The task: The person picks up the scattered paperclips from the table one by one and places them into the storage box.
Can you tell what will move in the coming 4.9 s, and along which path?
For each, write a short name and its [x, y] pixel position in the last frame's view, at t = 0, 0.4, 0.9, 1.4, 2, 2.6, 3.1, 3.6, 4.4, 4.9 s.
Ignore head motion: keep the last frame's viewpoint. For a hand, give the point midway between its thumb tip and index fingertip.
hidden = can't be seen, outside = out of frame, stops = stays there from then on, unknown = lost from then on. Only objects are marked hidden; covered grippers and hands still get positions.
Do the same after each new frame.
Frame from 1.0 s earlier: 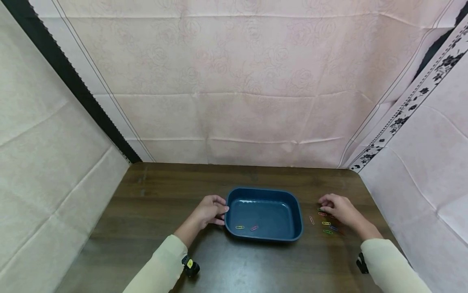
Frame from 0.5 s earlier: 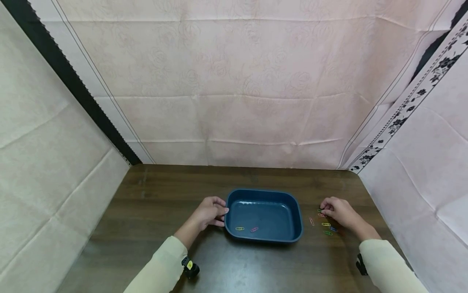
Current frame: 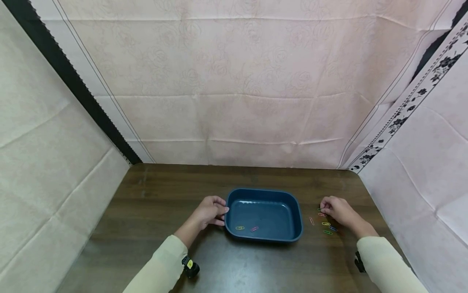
green paperclip: [320, 209] [319, 210] [319, 210] [315, 207] [308, 200] [297, 199] [283, 201] [272, 204] [256, 208] [249, 215]
right hand: [320, 211] [320, 211] [319, 210] [315, 205] [308, 200] [296, 199] [283, 202] [272, 204] [256, 208] [249, 214]

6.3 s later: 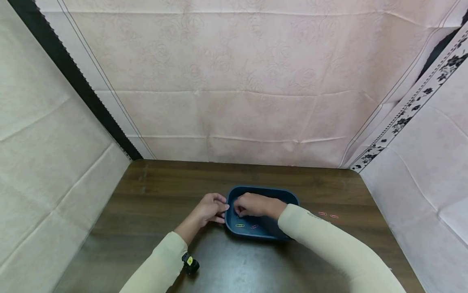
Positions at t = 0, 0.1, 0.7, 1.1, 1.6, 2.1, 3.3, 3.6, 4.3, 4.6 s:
right hand: [236, 216] [236, 216] [234, 217] [236, 214] [241, 209] [247, 209] [276, 199] [284, 198] [305, 199] [313, 201]

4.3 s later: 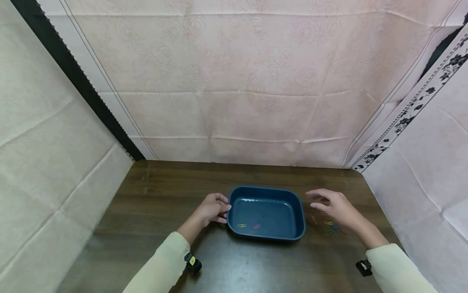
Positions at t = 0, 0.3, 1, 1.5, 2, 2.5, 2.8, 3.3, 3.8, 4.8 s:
pink paperclip: [337, 217] [337, 217] [337, 217] [337, 217] [336, 215] [335, 215] [335, 215] [335, 215] [331, 211] [314, 203]
right hand: [307, 199] [315, 201] [328, 207] [332, 214] [333, 216] [335, 216] [335, 216] [335, 216] [331, 212] [314, 203]

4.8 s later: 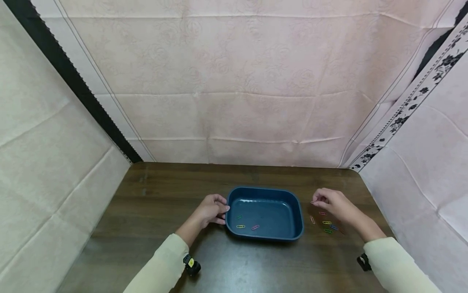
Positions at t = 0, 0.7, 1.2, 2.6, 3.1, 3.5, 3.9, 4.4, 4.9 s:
pink paperclip: [312, 203] [295, 197] [283, 201] [257, 211] [254, 212] [251, 215] stops
right hand: [312, 203] [295, 199] [282, 201] [257, 211] [253, 213] [250, 215] stops

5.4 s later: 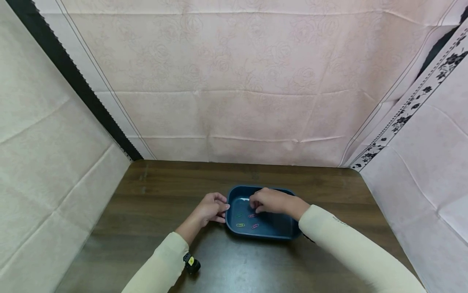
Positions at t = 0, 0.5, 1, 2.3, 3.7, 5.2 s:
right hand: [252, 211] [260, 204] [273, 195] [313, 201] [320, 212] [320, 211]

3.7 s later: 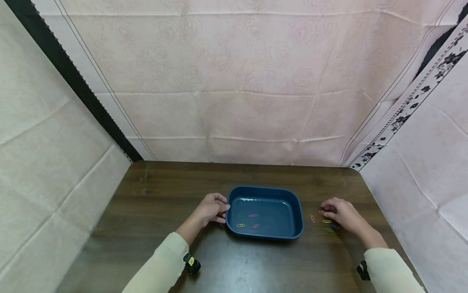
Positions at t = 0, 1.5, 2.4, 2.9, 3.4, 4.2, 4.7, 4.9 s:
pink paperclip: [322, 212] [321, 211] [310, 201] [299, 198] [285, 196] [265, 201] [257, 201] [252, 203]
right hand: [320, 211] [320, 211] [311, 203] [300, 199] [285, 198] [264, 201] [256, 202] [252, 203]

